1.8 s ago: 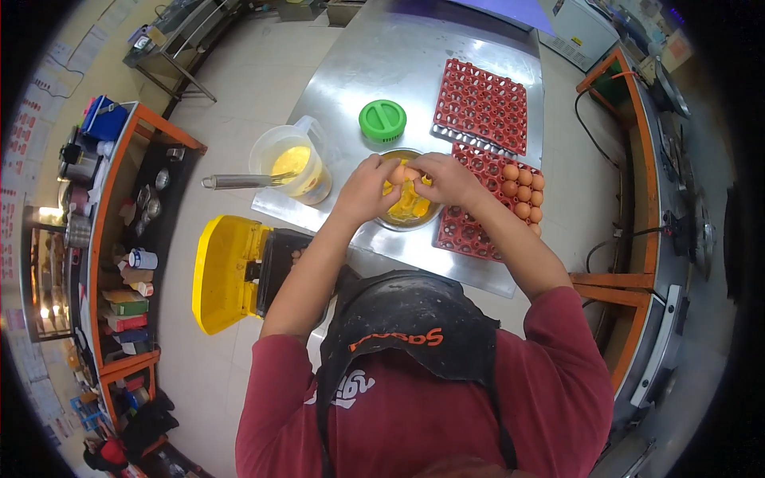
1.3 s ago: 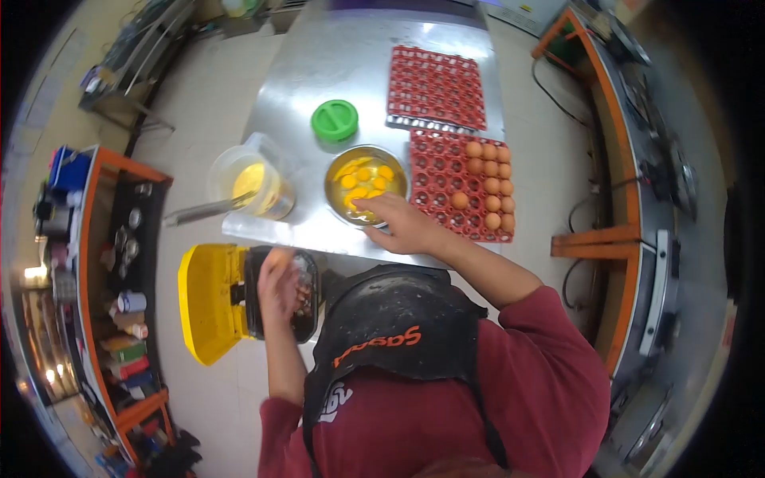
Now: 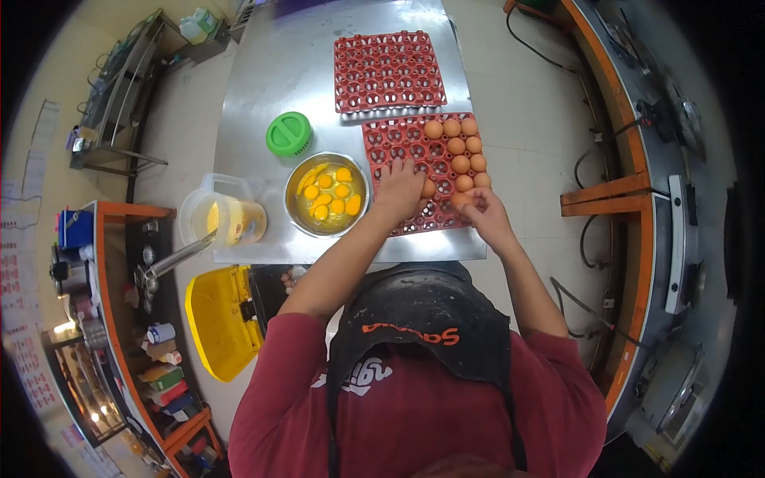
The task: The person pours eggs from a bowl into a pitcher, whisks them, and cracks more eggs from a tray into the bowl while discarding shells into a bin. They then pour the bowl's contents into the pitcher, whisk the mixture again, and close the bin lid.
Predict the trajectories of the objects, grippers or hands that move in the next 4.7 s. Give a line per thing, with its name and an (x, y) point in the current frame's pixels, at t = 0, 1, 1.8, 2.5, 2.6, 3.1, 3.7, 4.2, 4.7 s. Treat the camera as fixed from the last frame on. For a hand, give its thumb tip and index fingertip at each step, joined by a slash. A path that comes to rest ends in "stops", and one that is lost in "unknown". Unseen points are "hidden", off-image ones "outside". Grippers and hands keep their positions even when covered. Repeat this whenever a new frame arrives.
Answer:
brown egg: (460, 201) (464, 158) (299, 203) (291, 201) (288, 204) (251, 298) hidden hidden hidden
brown egg: (433, 129) (433, 129) (433, 129) (433, 129) (433, 129) (433, 129) (434, 126) (473, 196) (455, 163)
left hand: (422, 201)/(420, 179) (431, 197)/(417, 178) (314, 206)/(308, 190) (307, 203)/(293, 184) (305, 206)/(292, 189) (259, 304)/(254, 288) (335, 275)/(332, 266) (424, 194)/(423, 174) (437, 193)/(429, 176)
right hand: (463, 201)/(465, 197) (469, 156)/(464, 152) (324, 200)/(314, 182) (318, 188)/(311, 174) (308, 192)/(305, 178) (356, 196)/(355, 183) (435, 136)/(435, 120) (470, 194)/(469, 192) (443, 178)/(459, 159)

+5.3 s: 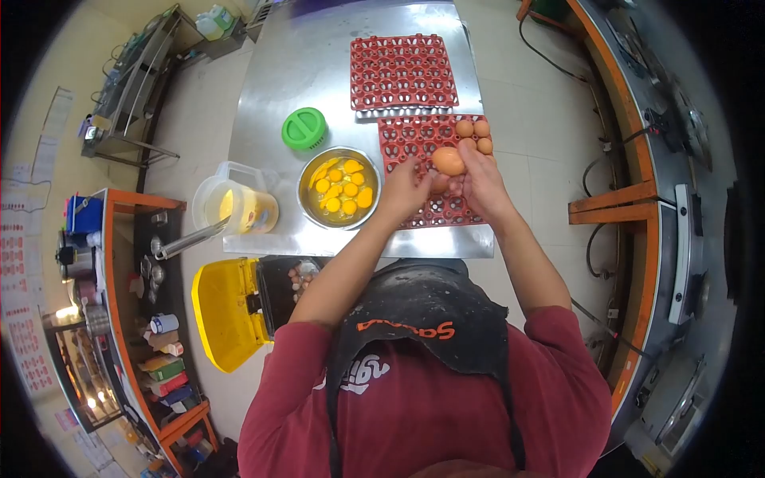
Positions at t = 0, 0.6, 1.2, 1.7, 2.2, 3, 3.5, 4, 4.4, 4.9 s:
brown egg: (448, 160) (315, 189) (317, 188) (295, 208) (278, 304) hidden hidden hidden hidden hidden
brown egg: (464, 128) (464, 128) (464, 128) (464, 128) (474, 132) (491, 141) (498, 166) (467, 156) (455, 161) (467, 157)
left hand: (431, 176)/(422, 167) (325, 196)/(312, 178) (325, 195)/(319, 176) (311, 216)/(302, 197) (278, 315)/(272, 311) (438, 197)/(435, 169) (429, 196)/(431, 171) (445, 182)/(438, 163) (445, 182)/(438, 161) (444, 189)/(435, 165)
right hand: (459, 146)/(445, 151) (332, 193)/(324, 173) (336, 185)/(327, 166) (307, 213)/(306, 193) (441, 146)/(443, 135) (500, 131)/(488, 144) (509, 160)/(500, 165) (464, 165)/(475, 147) (453, 166)/(465, 148) (482, 151)/(469, 152)

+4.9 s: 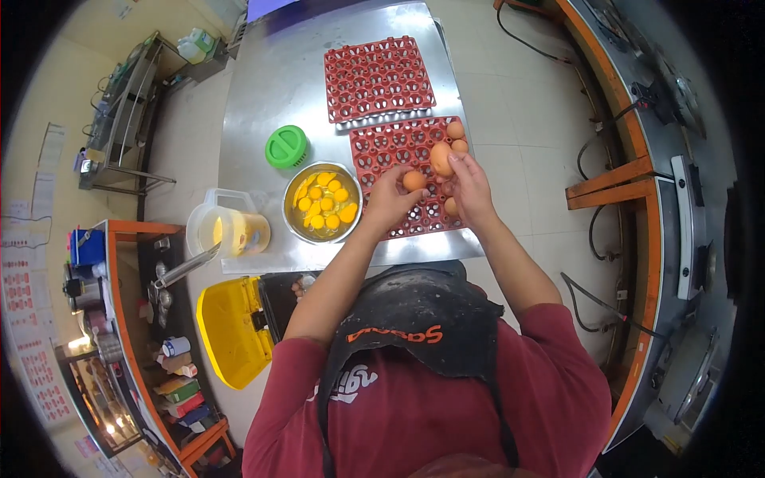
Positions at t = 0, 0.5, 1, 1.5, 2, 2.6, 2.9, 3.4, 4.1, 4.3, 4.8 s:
stainless steel bowl: (323, 203) (323, 203) (323, 203) (323, 203) (323, 203) (321, 203) (313, 207) (239, 206) (214, 205) (206, 208) (175, 223)
brown egg: (442, 159) (355, 186) (285, 215) (291, 212) (266, 219) (255, 333) hidden hidden hidden hidden hidden
left hand: (424, 194)/(413, 171) (358, 188)/(357, 173) (308, 211)/(297, 196) (316, 211)/(306, 192) (301, 212)/(286, 191) (268, 328)/(265, 329) (324, 360)/(314, 368) (330, 380)/(328, 384) (328, 382)/(334, 384) (325, 382)/(328, 384) (322, 379)/(321, 378)
right hand: (456, 152)/(444, 154) (362, 161)/(366, 173) (311, 208)/(301, 190) (317, 207)/(308, 191) (301, 201)/(284, 182) (318, 173)/(319, 166) (321, 175)/(320, 173) (273, 175)/(271, 175) (235, 163)/(250, 157) (220, 167)/(236, 155) (170, 179)/(183, 161)

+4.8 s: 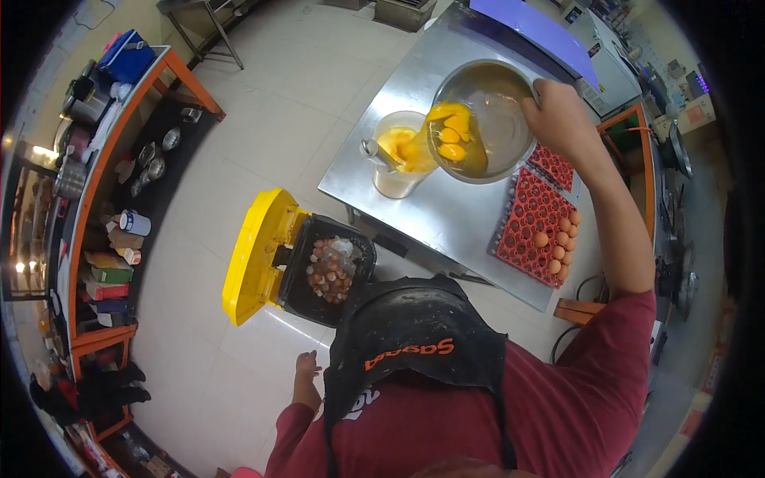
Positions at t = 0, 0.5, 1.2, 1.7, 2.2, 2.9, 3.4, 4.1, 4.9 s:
stainless steel bowl: (483, 121) (429, 121) (493, 181) (461, 195) stops
brown egg: (540, 239) (540, 239) (540, 239) (540, 239) (542, 240) (534, 239) (541, 230) (545, 218) (555, 222)
left hand: (317, 352)/(309, 350) (319, 351)/(312, 349) (318, 345)/(310, 345) (399, 287)/(390, 281) (545, 247)/(551, 228) (538, 249)/(538, 231) (548, 242)/(544, 226) (559, 229)/(548, 219) (563, 235)/(558, 221)
right hand: (530, 97)/(539, 99) (460, 104)/(466, 95) (523, 191)/(517, 188) (506, 216)/(507, 209) (577, 234)/(578, 230) (561, 230)/(563, 212) (582, 214)/(573, 212) (581, 228)/(582, 217) (593, 218)/(584, 211)

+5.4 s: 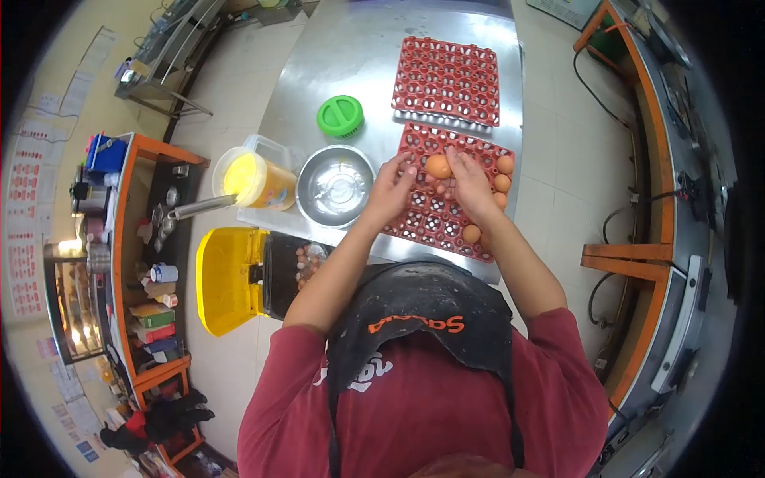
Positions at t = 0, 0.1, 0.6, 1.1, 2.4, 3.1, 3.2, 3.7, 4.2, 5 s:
stainless steel bowl: (335, 186) (335, 186) (335, 186) (335, 186) (329, 136) (200, 157) (195, 171) (249, 139) (342, 185) (334, 197)
metal whisk: (206, 206) (206, 206) (206, 206) (206, 206) (206, 206) (206, 206) (206, 206) (202, 202) (187, 178) (195, 163)
brown egg: (439, 166) (409, 174) (325, 191) (322, 191) hidden hidden hidden hidden hidden hidden
left hand: (417, 174)/(413, 156) (400, 176)/(400, 164) (330, 197)/(327, 186) (326, 198)/(324, 185) (299, 318)/(286, 319) (290, 330)/(287, 330) (287, 323)/(284, 323) (201, 205)/(188, 198) (170, 152)/(173, 154) (218, 194)/(217, 184)
right hand: (448, 150)/(437, 160) (417, 154)/(411, 166) (337, 194)/(331, 180) (330, 194)/(323, 180) (347, 113)/(348, 102) (179, 147)/(176, 135) (179, 161)/(171, 148) (260, 118)/(269, 91) (365, 192)/(379, 188) (153, 128)/(174, 140)

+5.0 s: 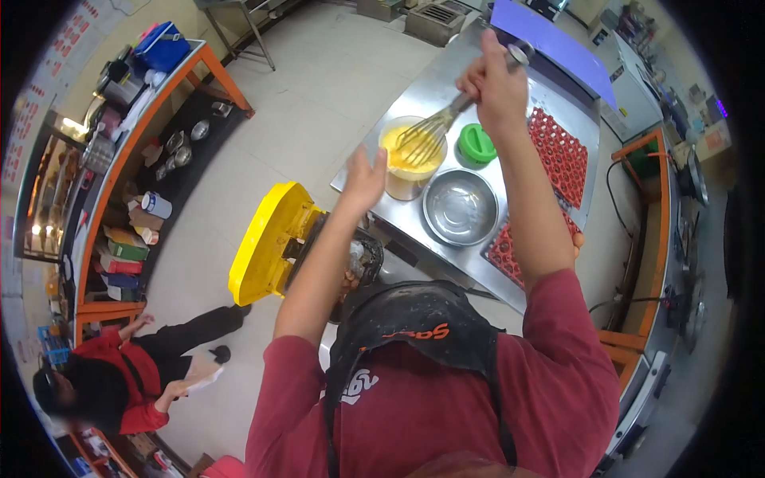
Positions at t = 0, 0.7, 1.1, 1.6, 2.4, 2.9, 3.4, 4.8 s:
metal whisk: (451, 111) (435, 119) (419, 135) (425, 137) (456, 113) (447, 120) (430, 138) (447, 119)
left hand: (385, 150)/(371, 137) (383, 157)/(382, 153) (382, 155)/(383, 156) (381, 154)/(377, 157) (444, 179)/(405, 148) (446, 179)/(409, 144) (451, 180)/(410, 146) unknown
right hand: (461, 46)/(459, 75) (428, 86)/(436, 108) (407, 100)/(418, 118) (414, 109)/(415, 117) (449, 78)/(448, 95) (431, 97)/(435, 113) (420, 106)/(428, 122) (421, 99)/(441, 116)

